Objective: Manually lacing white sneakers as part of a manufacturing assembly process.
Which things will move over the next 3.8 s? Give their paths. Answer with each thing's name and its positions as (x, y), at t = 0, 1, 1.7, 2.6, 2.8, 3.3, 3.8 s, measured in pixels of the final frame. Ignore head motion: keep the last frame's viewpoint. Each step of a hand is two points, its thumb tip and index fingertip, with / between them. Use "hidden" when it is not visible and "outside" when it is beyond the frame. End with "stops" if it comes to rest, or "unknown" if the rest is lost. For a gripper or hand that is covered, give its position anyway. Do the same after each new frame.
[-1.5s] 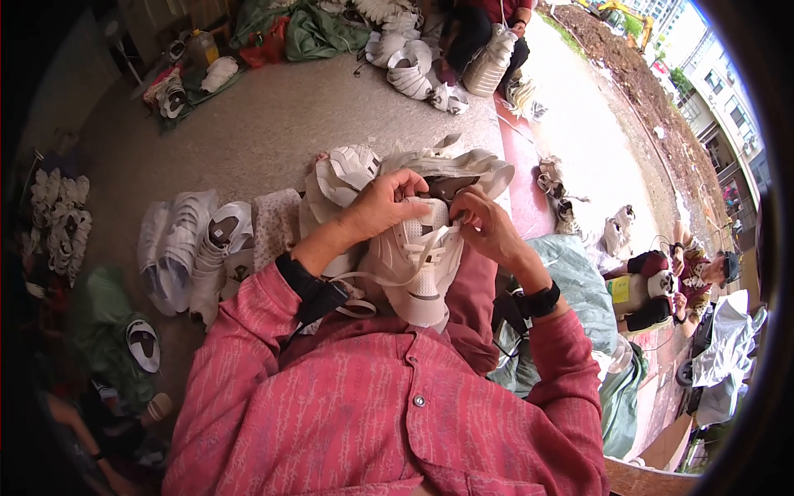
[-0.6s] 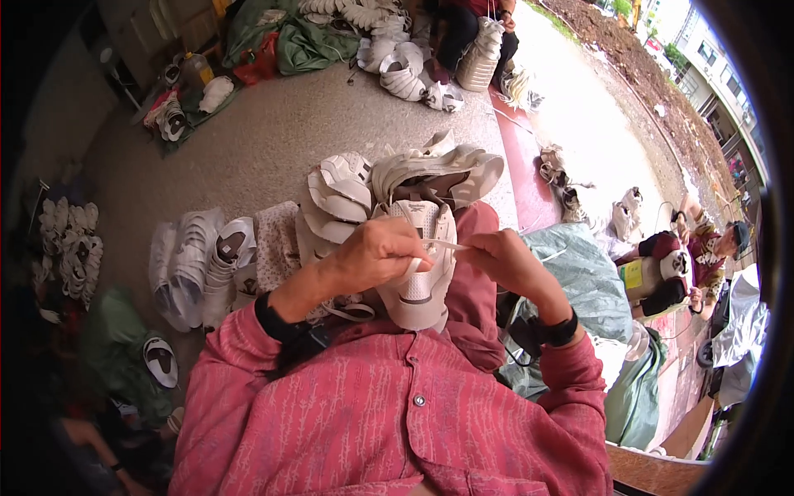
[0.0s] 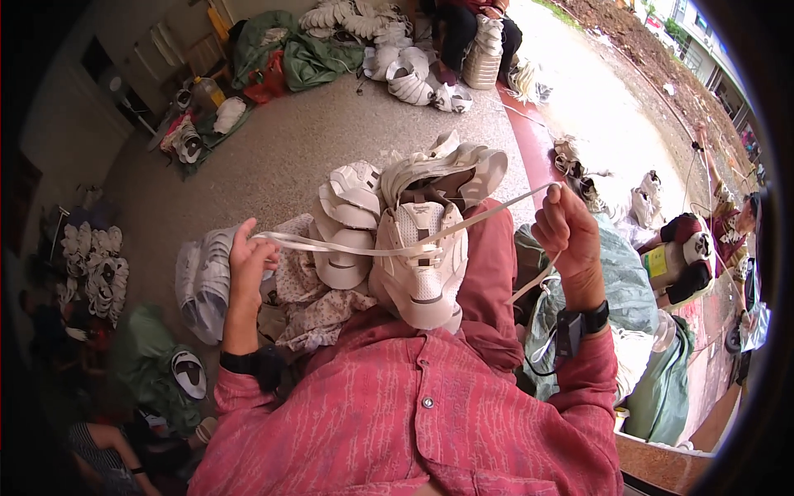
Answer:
flat white shoelace: (419, 249) (407, 293) (428, 250) (442, 256) (442, 256) (442, 257) (449, 263)
left hand: (268, 236)/(263, 218) (375, 185)/(367, 250) (278, 245)/(275, 231) (435, 235)/(436, 225) (436, 235)/(431, 224) (439, 243)/(443, 239) (436, 249)/(442, 243)
right hand: (571, 190)/(554, 199) (480, 421)/(460, 406) (669, 274)/(665, 254) (473, 245)/(468, 244) (459, 247)/(456, 243) (459, 246)/(459, 249) (454, 254)/(457, 225)

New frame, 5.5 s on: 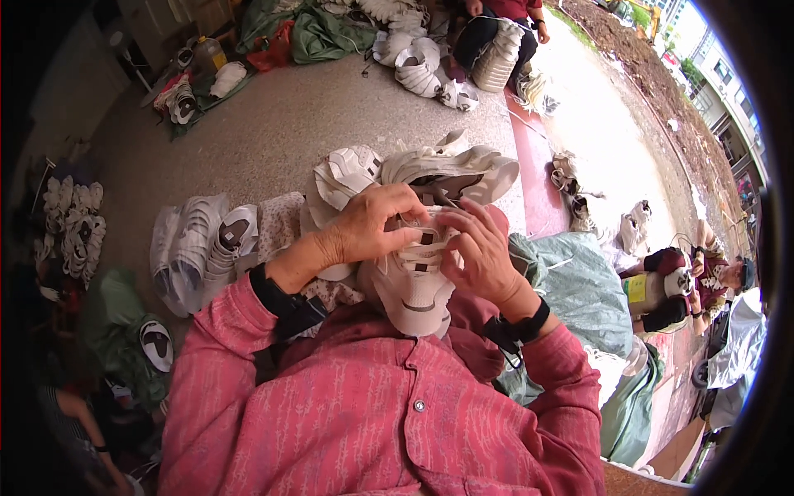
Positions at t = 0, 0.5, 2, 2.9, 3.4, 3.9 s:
flat white shoelace: (419, 254) (421, 250) (422, 248) (421, 249) (419, 255) (399, 249)
left hand: (414, 237)/(422, 216) (443, 202)/(435, 191) (439, 210)/(438, 201) (435, 242)/(437, 234) (435, 236)/(437, 226) (348, 258)/(367, 245)
right hand: (446, 257)/(450, 240) (456, 267)/(450, 240) (460, 262)/(452, 243) (458, 253)/(458, 234) (440, 238)/(454, 229) (444, 233)/(450, 231)

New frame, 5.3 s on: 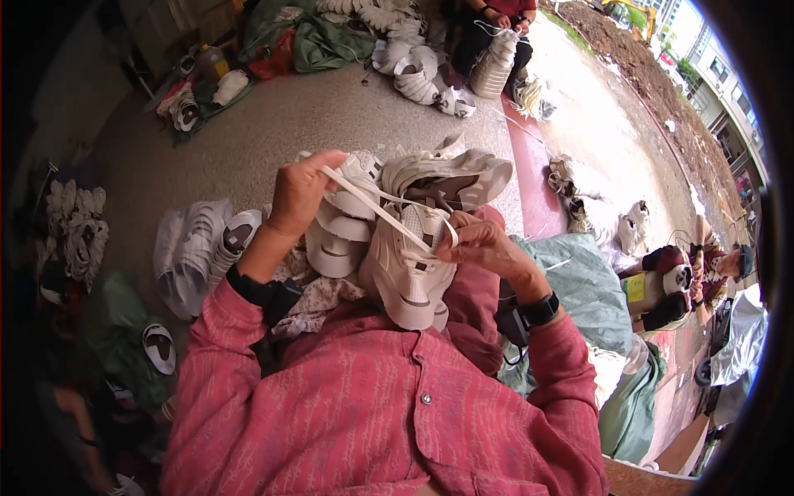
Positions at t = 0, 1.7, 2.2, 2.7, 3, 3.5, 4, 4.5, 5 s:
flat white shoelace: (399, 228) (428, 249) (436, 253) (419, 254) (409, 245) (417, 256) (425, 249) stops
left hand: (333, 167)/(342, 153) (407, 254)/(405, 243) (416, 253)/(412, 245) (415, 246)/(412, 242) (397, 250)/(397, 238) (415, 269)/(413, 251) (403, 253)/(394, 236) (410, 268)/(411, 229) (422, 279)/(416, 206)
right hand: (446, 258)/(443, 254) (509, 219)/(496, 226) (541, 290)/(539, 297) (428, 261)/(429, 252) (420, 259)/(423, 249) (429, 267)/(428, 267) (466, 238)/(465, 233) (454, 253)/(457, 245) (457, 239)/(464, 231)

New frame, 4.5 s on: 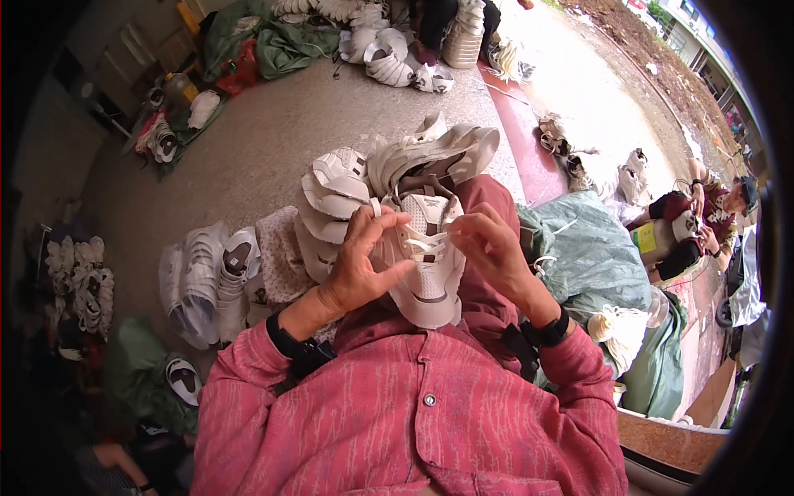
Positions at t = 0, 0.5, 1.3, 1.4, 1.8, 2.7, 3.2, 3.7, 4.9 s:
white sneaker upper: (423, 260) (429, 258) (421, 255) (421, 255) (419, 257) (412, 255) (475, 291) stops
flat white shoelace: (426, 242) (426, 238) (398, 233) (401, 235) (420, 240) (420, 239) (405, 235) (452, 213) (458, 218)
left hand: (412, 266)/(406, 224) (427, 273)/(406, 198) (164, 197)/(168, 178) (245, 187)/(242, 166) (423, 205)/(412, 186) (413, 187)/(420, 188) (382, 137)/(393, 124) (426, 141)/(427, 133) (438, 150)/(439, 139)
right hand: (456, 241)/(457, 231) (456, 225)/(463, 215) (473, 237)/(477, 228) (462, 224)/(463, 212) (443, 201)/(447, 197) (448, 175)/(454, 183) (465, 222)/(476, 192) (373, 250)/(375, 229) (363, 273)/(372, 272)

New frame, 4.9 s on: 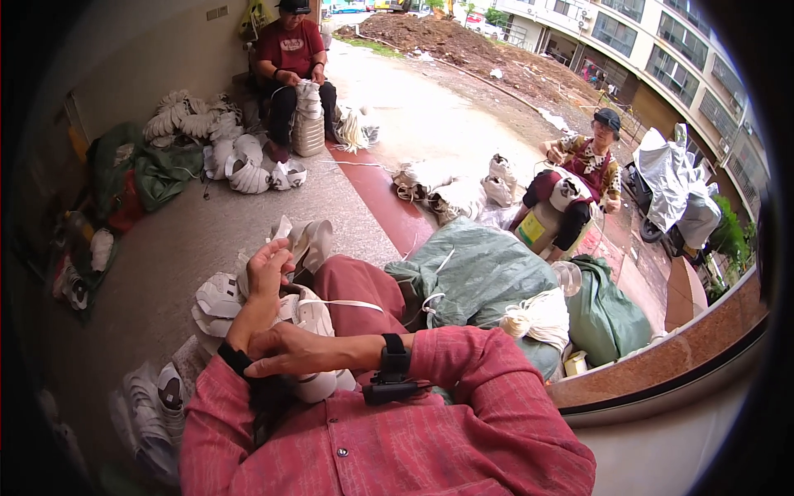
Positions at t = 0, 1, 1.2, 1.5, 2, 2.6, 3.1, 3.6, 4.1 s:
flat white shoelace: (325, 303) (303, 296) (319, 299) (315, 303) (306, 291) (313, 297) (294, 325) (292, 321) (281, 327)
left hand: (286, 253)/(286, 243) (283, 251)/(284, 244) (281, 250)/(283, 242) (293, 257)/(294, 248) (300, 256)/(297, 248) (298, 255)/(297, 247) (295, 248)/(296, 246) (284, 253)/(293, 246) (206, 270)/(211, 256)
right hand: (251, 373)/(262, 371) (250, 358)/(256, 362) (242, 357)/(258, 356) (249, 357)/(256, 357) (249, 361)/(245, 362) (266, 356)/(261, 341) (406, 248)/(399, 238) (471, 230)/(464, 240) (418, 281)/(413, 288)

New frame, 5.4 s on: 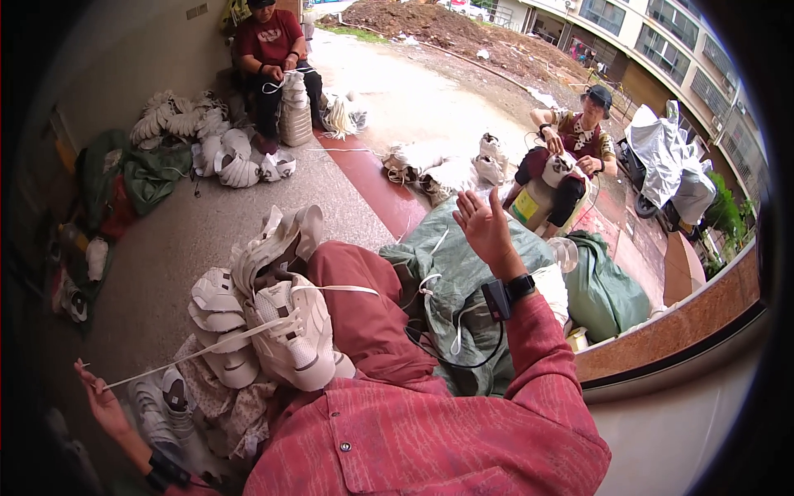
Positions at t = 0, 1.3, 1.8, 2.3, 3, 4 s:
flat white shoelace: (270, 326) (276, 337) (279, 341) (288, 332) (277, 354) (289, 294)
left hand: (84, 383)/(78, 361) (266, 335)/(270, 338) (261, 329)/(265, 333) (268, 327)/(268, 333) (271, 338)/(263, 306) (274, 338)/(266, 326)
right hand: (498, 189)/(466, 191) (289, 318)/(289, 312) (287, 319)/(291, 313) (284, 310)/(280, 300) (284, 322)/(271, 311) (321, 182)/(319, 179)

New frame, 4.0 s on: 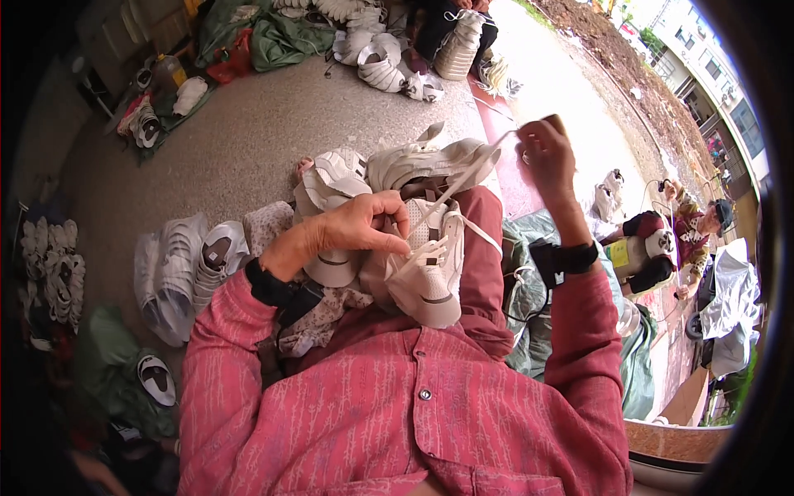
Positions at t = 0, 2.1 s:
flat white shoelace: (431, 217) (458, 217)
left hand: (407, 255)/(402, 238) (431, 249)/(438, 229)
right hand: (523, 134)/(522, 130) (631, 161)/(629, 158)

